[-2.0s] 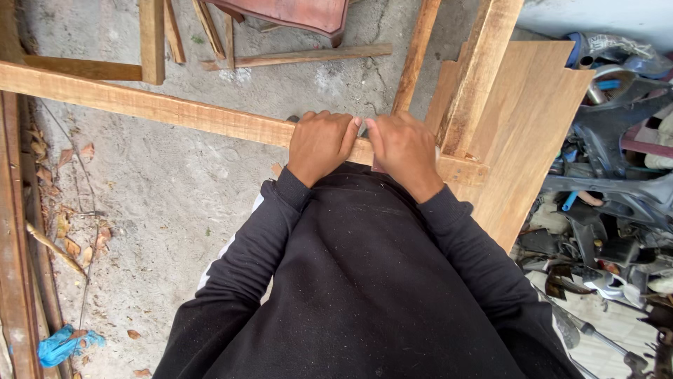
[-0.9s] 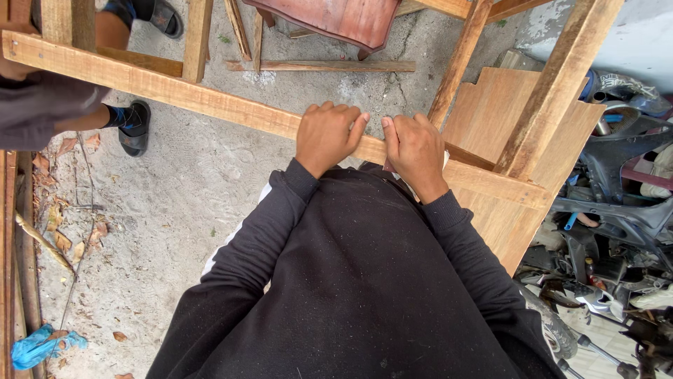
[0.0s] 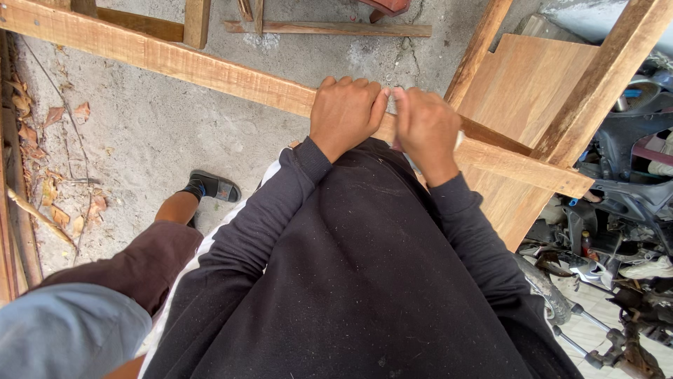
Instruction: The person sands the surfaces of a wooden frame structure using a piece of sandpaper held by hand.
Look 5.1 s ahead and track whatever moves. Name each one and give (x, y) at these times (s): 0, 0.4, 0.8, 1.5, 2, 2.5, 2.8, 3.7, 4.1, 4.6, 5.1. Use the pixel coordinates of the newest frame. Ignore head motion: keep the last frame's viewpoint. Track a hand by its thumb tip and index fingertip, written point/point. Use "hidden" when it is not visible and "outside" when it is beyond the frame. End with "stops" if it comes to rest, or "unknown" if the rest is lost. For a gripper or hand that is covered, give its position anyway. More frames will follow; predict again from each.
piece of reddish-brown sandpaper: (399, 143) (408, 145) (394, 136) (380, 117) (380, 125) (361, 118) (341, 124) (384, 118) (392, 116) (370, 107) (357, 105)
left hand: (384, 91)/(369, 104) (388, 89)/(376, 94) (323, 86)/(317, 90) (347, 73)/(336, 91) (354, 68)/(338, 89) (334, 76)/(330, 74) (288, 92)/(286, 85) (361, 74)/(352, 74) (357, 66)/(345, 65) (350, 57)/(336, 65) (333, 54)/(329, 42)
right hand: (398, 92)/(405, 118) (404, 92)/(416, 113) (386, 84)/(400, 111) (383, 63)/(393, 84) (385, 70)/(391, 90) (357, 62)/(367, 83) (332, 73)/(346, 94) (390, 63)/(392, 81) (391, 65)/(401, 85) (367, 56)/(379, 77) (356, 52)/(367, 71)

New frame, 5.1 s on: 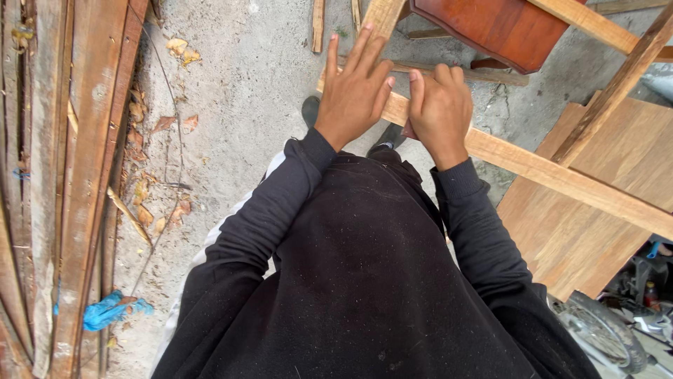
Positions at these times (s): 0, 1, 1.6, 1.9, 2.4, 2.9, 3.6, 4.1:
piece of reddish-brown sandpaper: (409, 128) (451, 191) (477, 228) (475, 228) (437, 215) (457, 222) (454, 201) (437, 191)
left hand: (391, 80)/(386, 68) (417, 173)/(424, 159) (486, 173)/(493, 161) (479, 176)/(491, 159) (463, 182)/(486, 168) (468, 172)/(484, 164) (462, 166)/(482, 159) (465, 156)/(472, 149)
right hand: (413, 78)/(421, 96) (459, 144)/(463, 161) (494, 189)/(497, 200) (498, 192)/(499, 205) (466, 180)/(475, 190) (492, 195)/(491, 209) (498, 184)/(488, 194) (477, 176)/(470, 189)

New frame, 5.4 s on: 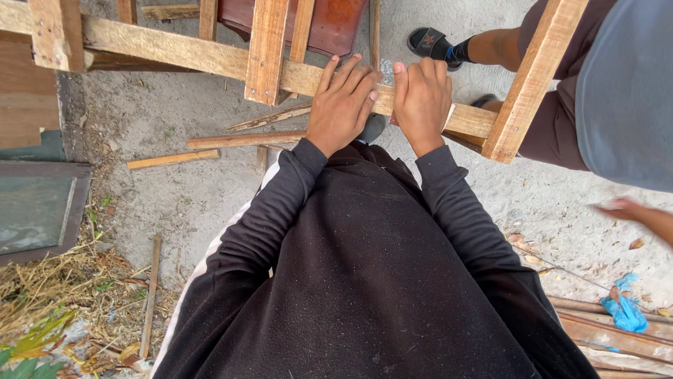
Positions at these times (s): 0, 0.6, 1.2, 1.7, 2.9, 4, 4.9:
piece of reddish-brown sandpaper: (394, 117) (390, 114) (378, 109) (369, 113) (370, 112) (371, 121) (374, 140)
left hand: (375, 92)/(378, 72) (373, 98)/(379, 72) (353, 84)/(353, 71) (350, 85)/(354, 66) (351, 93)/(355, 73) (353, 101)/(356, 85) (353, 120)/(356, 105)
right hand: (399, 65)/(409, 79) (394, 62)/(406, 81) (381, 54)/(392, 70) (371, 60)/(382, 75) (373, 59)/(385, 78) (371, 75)/(380, 90) (372, 96)/(381, 109)

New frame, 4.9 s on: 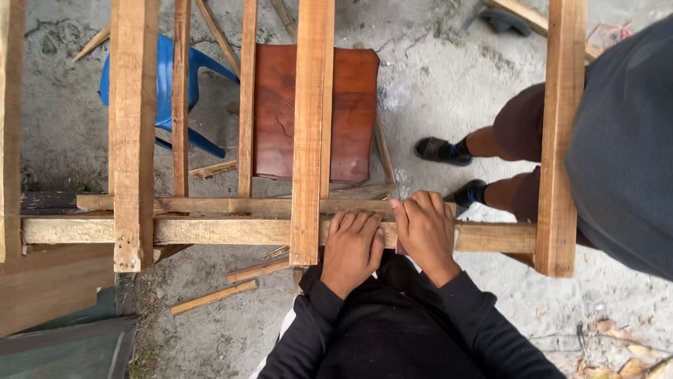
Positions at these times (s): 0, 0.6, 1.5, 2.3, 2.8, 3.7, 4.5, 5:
piece of reddish-brown sandpaper: (401, 245) (401, 243) (406, 236) (402, 246) (417, 236) (406, 237) (398, 235) (424, 237)
left hand: (379, 232)/(380, 217) (378, 225)/(376, 209) (379, 235)/(386, 212) (383, 234)/(389, 210) (384, 226)/(380, 212) (377, 222)/(380, 209) stops
right hand: (393, 205)/(404, 213) (394, 200)/(405, 206) (404, 195)/(417, 207) (396, 205)/(409, 213) (415, 194)/(428, 209) (400, 194)/(411, 204) (389, 193)/(400, 200) (423, 198)/(433, 208)

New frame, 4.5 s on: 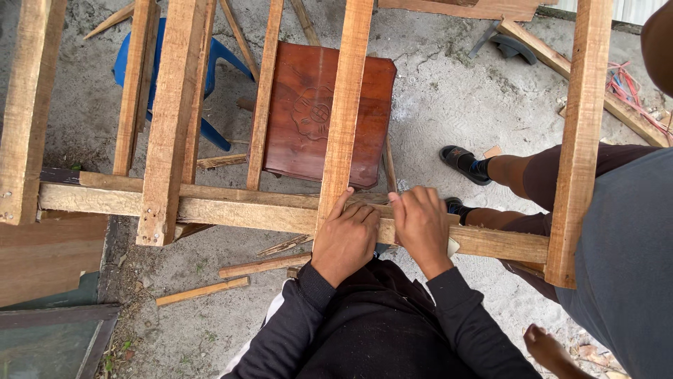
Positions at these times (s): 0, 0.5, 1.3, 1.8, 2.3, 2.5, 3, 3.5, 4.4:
piece of reddish-brown sandpaper: (399, 239) (423, 243) (406, 236) (390, 234) (391, 241) (415, 239) (374, 241) (339, 243) (257, 239)
left hand: (374, 223)/(374, 213) (376, 225)/(375, 217) (374, 226)/(376, 213) (377, 221)/(378, 206) (359, 221)/(370, 196) (359, 222)/(369, 202) (345, 215)/(354, 198) (308, 219)/(311, 207) (224, 211)/(233, 199)
right hand: (392, 197)/(401, 205) (425, 204)/(433, 215) (390, 202)/(412, 211) (384, 201)/(397, 207) (390, 204)/(399, 211) (422, 198)/(426, 208) (384, 201)/(384, 218) (308, 216)/(328, 206) (256, 203)/(266, 202)

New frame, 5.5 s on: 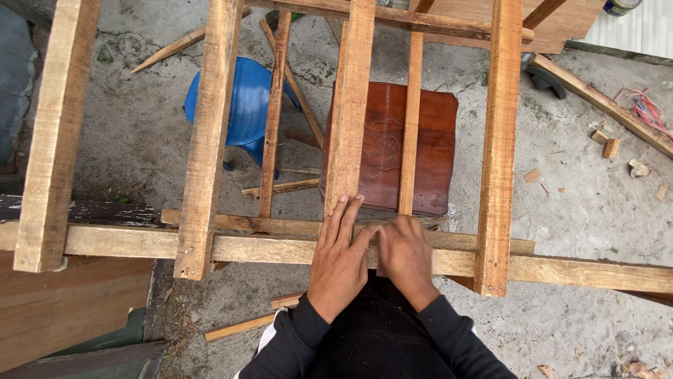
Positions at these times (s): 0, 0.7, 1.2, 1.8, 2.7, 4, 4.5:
piece of reddish-brown sandpaper: (381, 270) (413, 265) (421, 254) (395, 266) (338, 267) (287, 261) (280, 260)
left hand: (359, 247)/(375, 225) (357, 230)/(359, 195) (356, 223)/(357, 186) (323, 236)/(320, 219) (309, 239)/(313, 223) (253, 230)/(260, 220) (243, 242)/(250, 224)
right hand: (377, 232)/(386, 235) (410, 228)/(418, 236) (408, 222)/(420, 229) (390, 222)/(399, 231) (312, 226)/(328, 222) (277, 219)/(294, 226) (265, 219)/(283, 222)

